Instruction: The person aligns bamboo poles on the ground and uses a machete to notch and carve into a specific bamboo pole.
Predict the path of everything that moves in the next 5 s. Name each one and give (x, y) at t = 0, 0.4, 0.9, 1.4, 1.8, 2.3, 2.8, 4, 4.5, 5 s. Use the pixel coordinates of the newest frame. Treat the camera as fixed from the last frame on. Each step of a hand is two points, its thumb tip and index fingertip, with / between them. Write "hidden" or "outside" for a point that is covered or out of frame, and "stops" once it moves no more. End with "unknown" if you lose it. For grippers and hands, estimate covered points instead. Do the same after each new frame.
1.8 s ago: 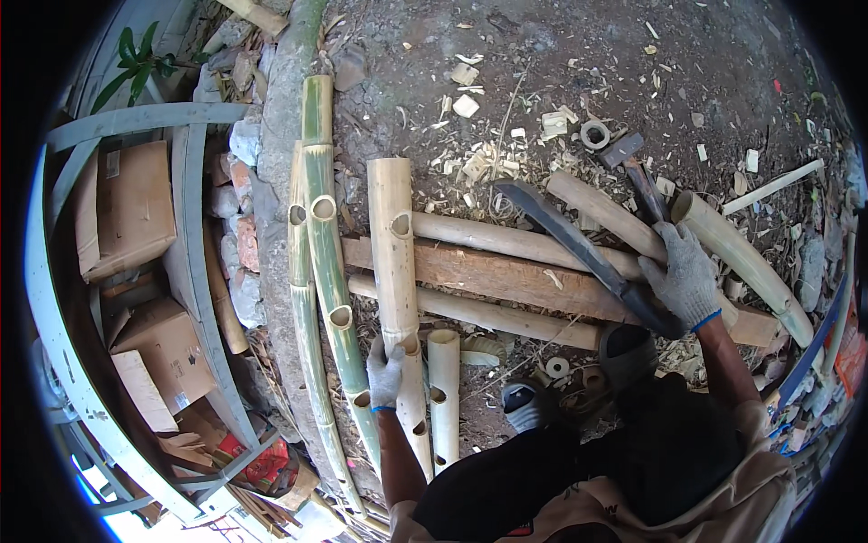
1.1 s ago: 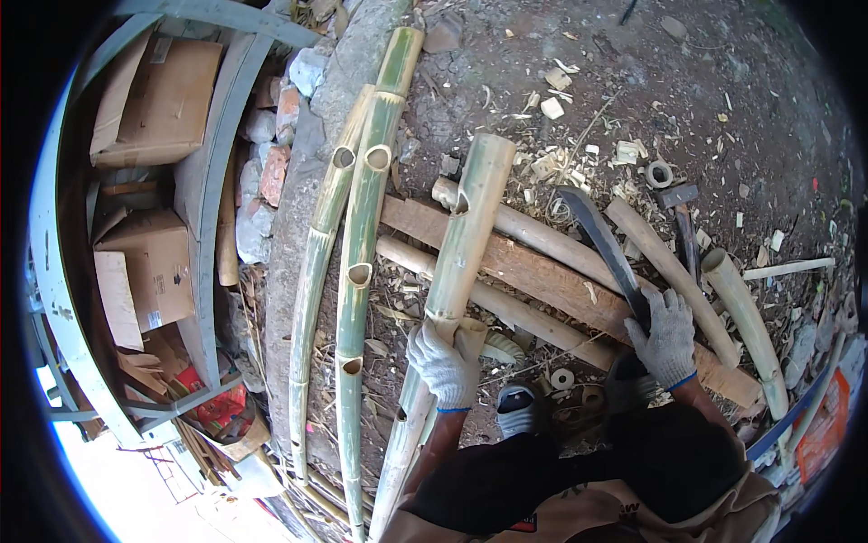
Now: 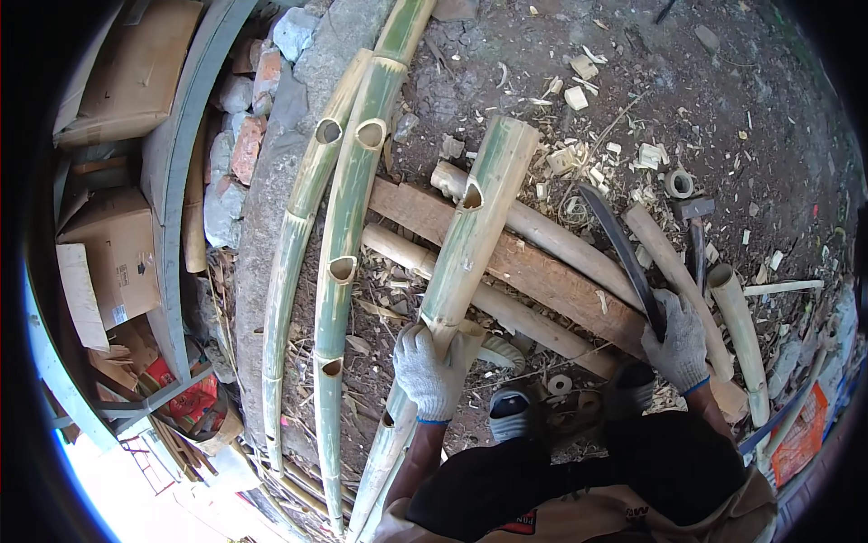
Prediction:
thick tan bamboo pole with holes: (438, 326) (428, 319) (427, 322) (420, 323) (419, 323) (425, 332) (441, 333) stops
machete with black handle: (633, 266) (633, 270) (628, 272) (631, 278) (639, 276) (537, 223) (459, 231) (466, 241) (471, 235) (463, 236)
left hand: (456, 334)/(430, 327) (443, 328)/(419, 328) (445, 327)/(418, 330) (441, 327)/(410, 327) (429, 331)/(415, 325) (412, 327)/(419, 318) (464, 349)/(427, 316) (468, 349)/(438, 320) stops
right hand: (651, 326)/(658, 291) (649, 325)/(660, 290) (647, 326)/(657, 291) (646, 325)/(658, 292) (654, 330)/(652, 297) (581, 284)/(588, 259) (509, 240)/(531, 229) (508, 251)/(537, 228) (509, 247)/(539, 224) (507, 259)/(536, 234)

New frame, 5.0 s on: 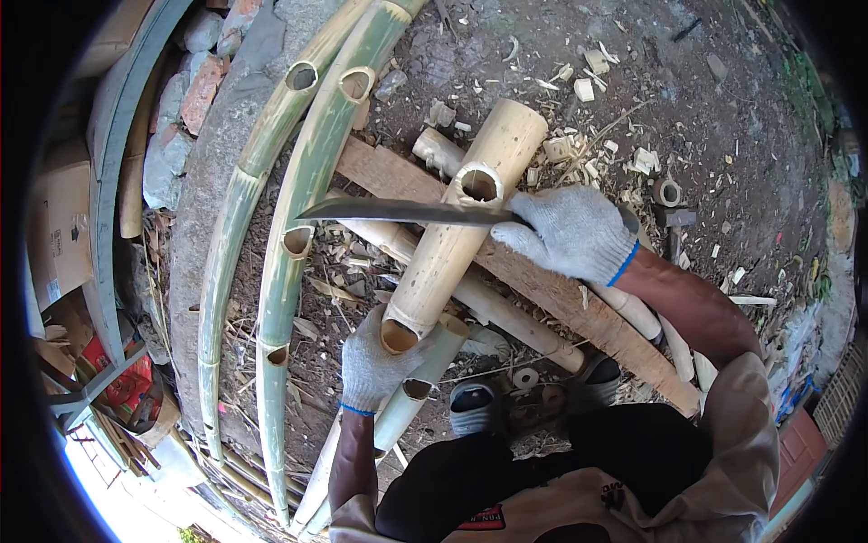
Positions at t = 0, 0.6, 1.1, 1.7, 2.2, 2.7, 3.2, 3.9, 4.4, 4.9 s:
machete with black handle: (442, 213) (428, 241) (445, 210) (470, 184) (472, 199) (472, 199) (457, 195) (447, 212) (451, 207) (465, 209)
left hand: (431, 337)/(395, 305) (433, 337)/(395, 304) (432, 336)/(393, 300) (438, 330)/(397, 296) (446, 328)/(391, 307) (441, 326)/(387, 303) (443, 325)/(388, 302) (435, 327)/(389, 304) stops
right hand: (494, 245)/(522, 221) (493, 252)/(526, 229) (496, 245)/(525, 221) (508, 215)/(542, 207) (504, 250)/(515, 253) (482, 252)/(502, 248) (487, 250)/(510, 246) (487, 250)/(512, 246) (488, 253)/(514, 246) (491, 255)/(521, 252)

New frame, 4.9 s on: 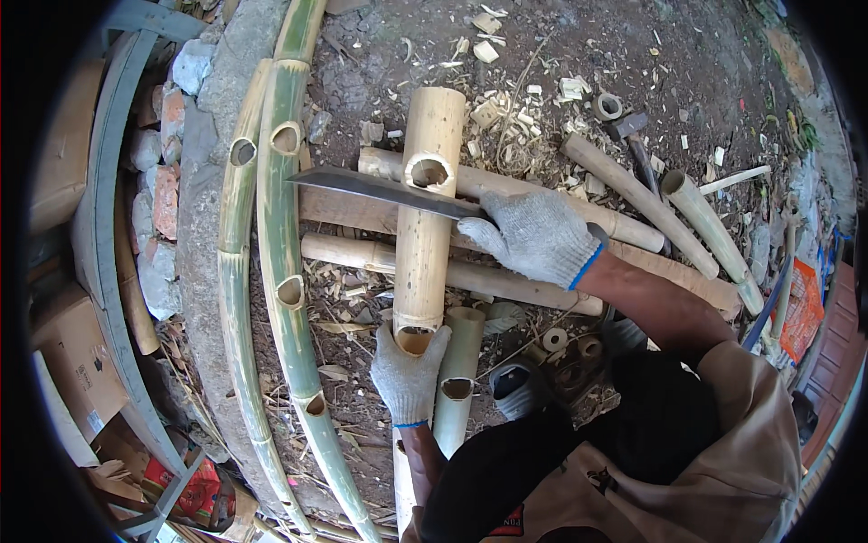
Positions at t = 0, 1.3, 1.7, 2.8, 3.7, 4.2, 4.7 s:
machete with black handle: (423, 201) (419, 196) (416, 211) (421, 189) (425, 184) (447, 106) (530, 94)
right hand: (462, 230)/(493, 218) (465, 223)/(487, 199) (468, 214)/(488, 191) (465, 205)/(492, 187) (464, 205)/(492, 181) (478, 121)/(508, 172) (556, 129)/(574, 139)

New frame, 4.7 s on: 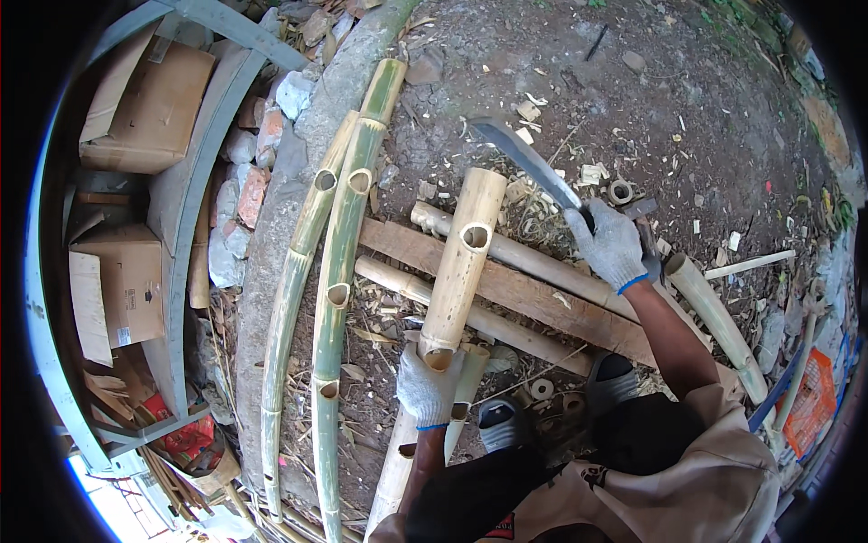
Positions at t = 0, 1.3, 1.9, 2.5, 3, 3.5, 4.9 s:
thick tan bamboo pole with holes: (439, 345) (442, 365) (441, 362) (443, 362) (446, 349) (429, 332) (424, 320)
machete with black handle: (549, 181) (588, 216) stops
left hand: (461, 350)/(414, 340) (458, 371)/(430, 367) (456, 372)/(431, 367) (457, 370)/(431, 364) (454, 359)/(428, 352) (421, 336)/(407, 335) (409, 325)/(409, 319)
right hand: (566, 212)/(585, 221) (565, 377)/(564, 363) (565, 374)/(566, 362) (565, 374)/(565, 362) (569, 364)/(571, 358) (574, 355)/(574, 351) (577, 349)/(578, 345)

